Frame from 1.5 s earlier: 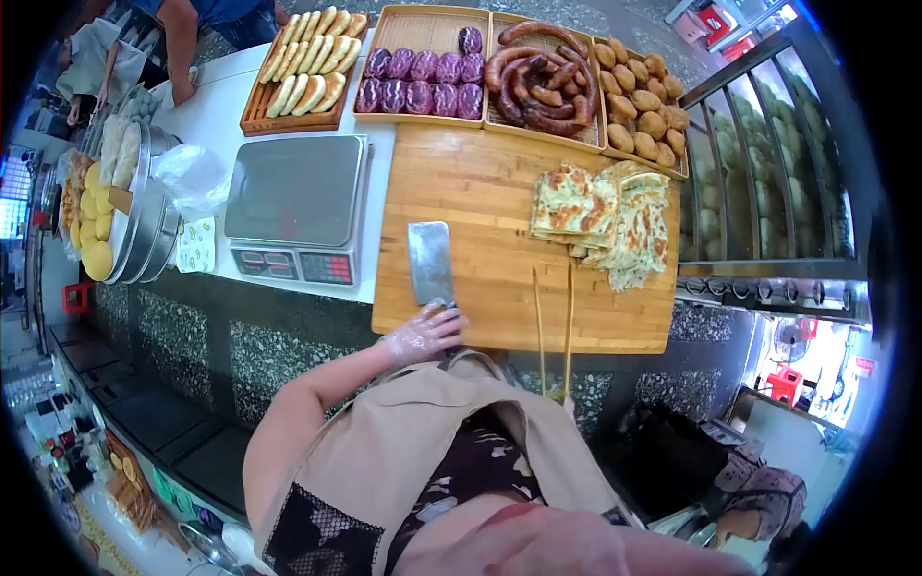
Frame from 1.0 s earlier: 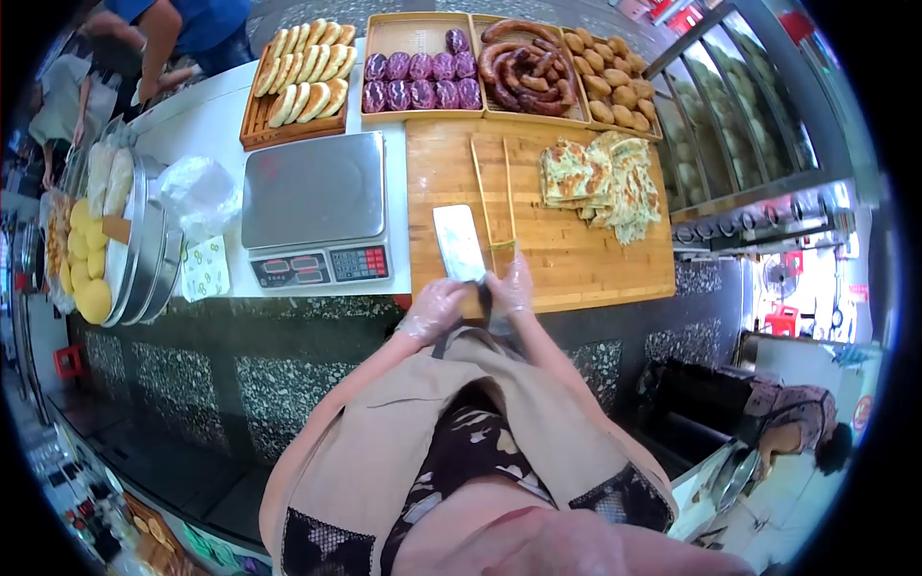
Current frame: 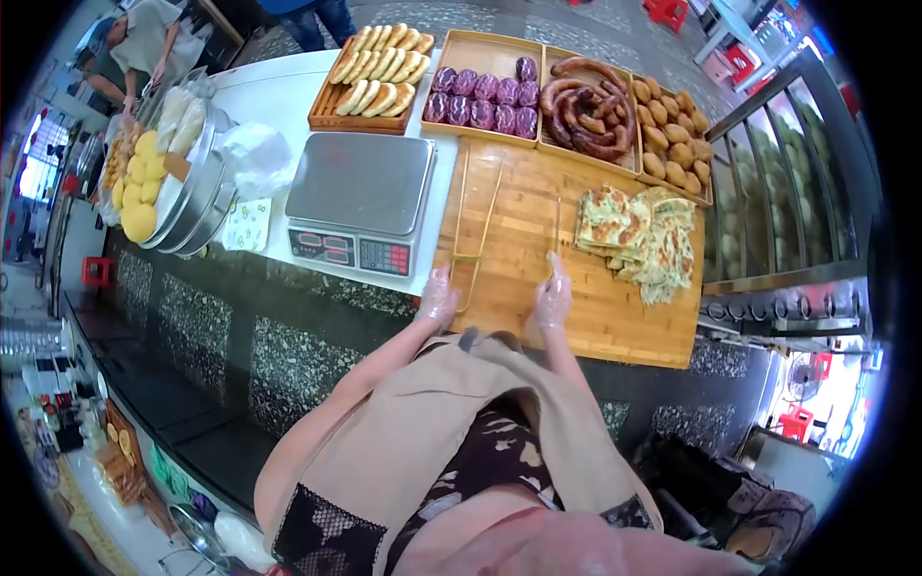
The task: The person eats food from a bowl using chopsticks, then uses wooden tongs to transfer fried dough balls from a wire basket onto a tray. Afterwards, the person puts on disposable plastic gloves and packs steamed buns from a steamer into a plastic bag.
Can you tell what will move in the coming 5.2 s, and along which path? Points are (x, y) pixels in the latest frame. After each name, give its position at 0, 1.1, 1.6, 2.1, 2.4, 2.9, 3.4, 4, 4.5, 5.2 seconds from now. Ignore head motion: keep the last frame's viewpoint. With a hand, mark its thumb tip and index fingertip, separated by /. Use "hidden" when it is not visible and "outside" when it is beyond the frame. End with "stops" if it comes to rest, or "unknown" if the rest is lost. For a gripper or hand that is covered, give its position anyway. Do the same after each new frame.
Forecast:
wooden tongs: (473, 228) (510, 212) (694, 291) (698, 306) stops
stack of white paper bags with green print: (245, 225) (245, 225) (245, 225) (245, 225) (245, 225) (245, 225) (245, 225) (245, 225) (253, 227) (265, 254)
left hand: (456, 291)/(446, 262) (510, 308)/(522, 292) (496, 263)/(493, 257) (314, 115)/(305, 112) (324, 105)/(316, 105) (324, 104)/(322, 105) (331, 99)/(332, 101) (316, 226)/(318, 208) (241, 215)/(236, 198) (244, 242)/(244, 232)
right hand: (547, 282)/(555, 259) (511, 272)/(523, 258) (672, 321)/(688, 318) (629, 291)/(649, 289) (460, 214)/(471, 191) (462, 214)/(475, 193) (458, 213)/(470, 192) (456, 215)/(467, 196) (376, 210)/(380, 210) (255, 258)/(266, 257)

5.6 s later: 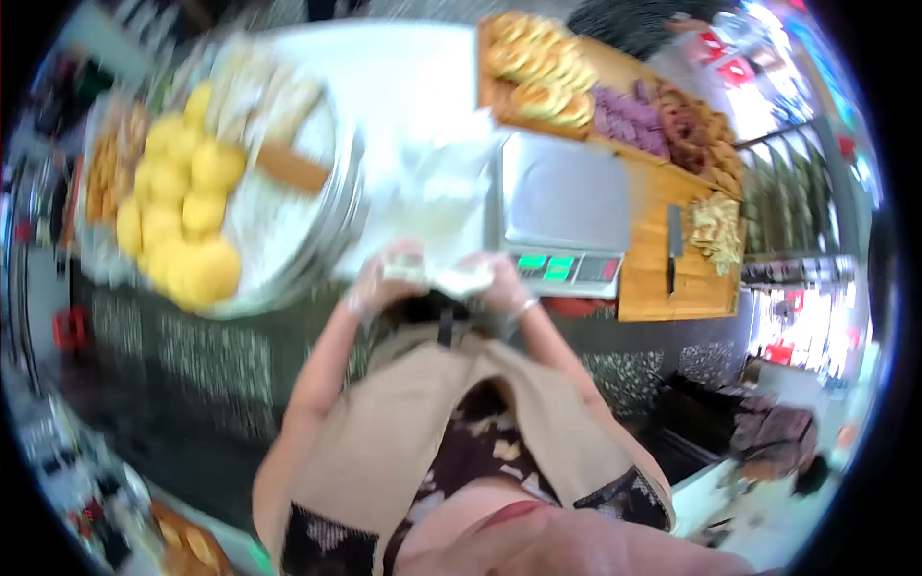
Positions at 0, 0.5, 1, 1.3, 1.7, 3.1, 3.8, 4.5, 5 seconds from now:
stack of white paper bags with green print: (436, 275) (433, 242) (400, 245) (414, 247) stops
clear plastic bag: hidden hidden hidden hidden (513, 176) (491, 156) (672, 234) (764, 374) (771, 345)
left hand: (418, 286)/(418, 252) (413, 256)/(407, 242) (380, 246)/(373, 235) (383, 240)/(369, 228) (496, 135)/(482, 121) (455, 105)/(438, 112) (686, 288)/(693, 279) (783, 350)/(786, 338) (788, 345)/(785, 342)
right hand: (466, 280)/(460, 268) (444, 261)/(454, 245) (470, 275)/(477, 263) (529, 311)/(530, 300) (653, 331)/(650, 342) (679, 292)/(674, 294) (702, 270)/(700, 263) (768, 395)/(772, 394) (776, 338)/(786, 333)

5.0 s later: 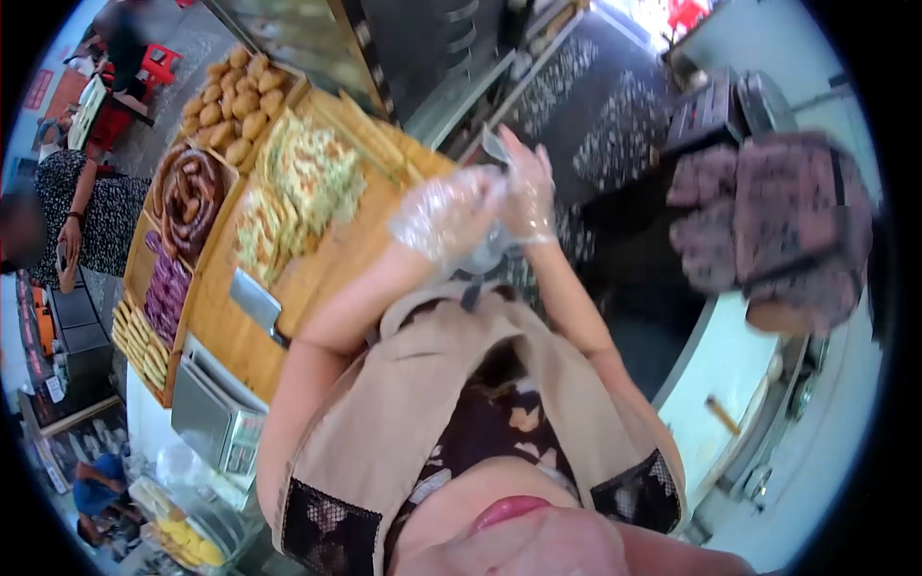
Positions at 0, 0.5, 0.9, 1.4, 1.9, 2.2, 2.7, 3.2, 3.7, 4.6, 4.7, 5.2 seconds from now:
clear plastic bag: (490, 216) (576, 65) (629, 26) outside outside outside (381, 76) (250, 493) (175, 479) (181, 464) (180, 467) (177, 477)
white steamed bun: hidden hidden hidden outside outside outside (356, 59) (262, 486) (218, 478) (181, 468) (180, 471) (177, 480)
left hand: (496, 194)/(485, 193) (561, 115)/(565, 109) outside (616, 12)/outside outside outside (372, 214)/(414, 176) (259, 543)/(259, 541) (155, 500)/(156, 493) (152, 482)/(150, 474) (152, 484)/(151, 477) (151, 491)/(148, 485)
right hand: (496, 175)/(504, 134) (624, 30)/(590, 3) (680, 7)/outside outside outside outside (415, 1)/(310, 14) (267, 472)/(235, 452) (185, 463)/(170, 454) (189, 448)/(186, 428) (190, 454)/(194, 442) (195, 471)/(198, 458)

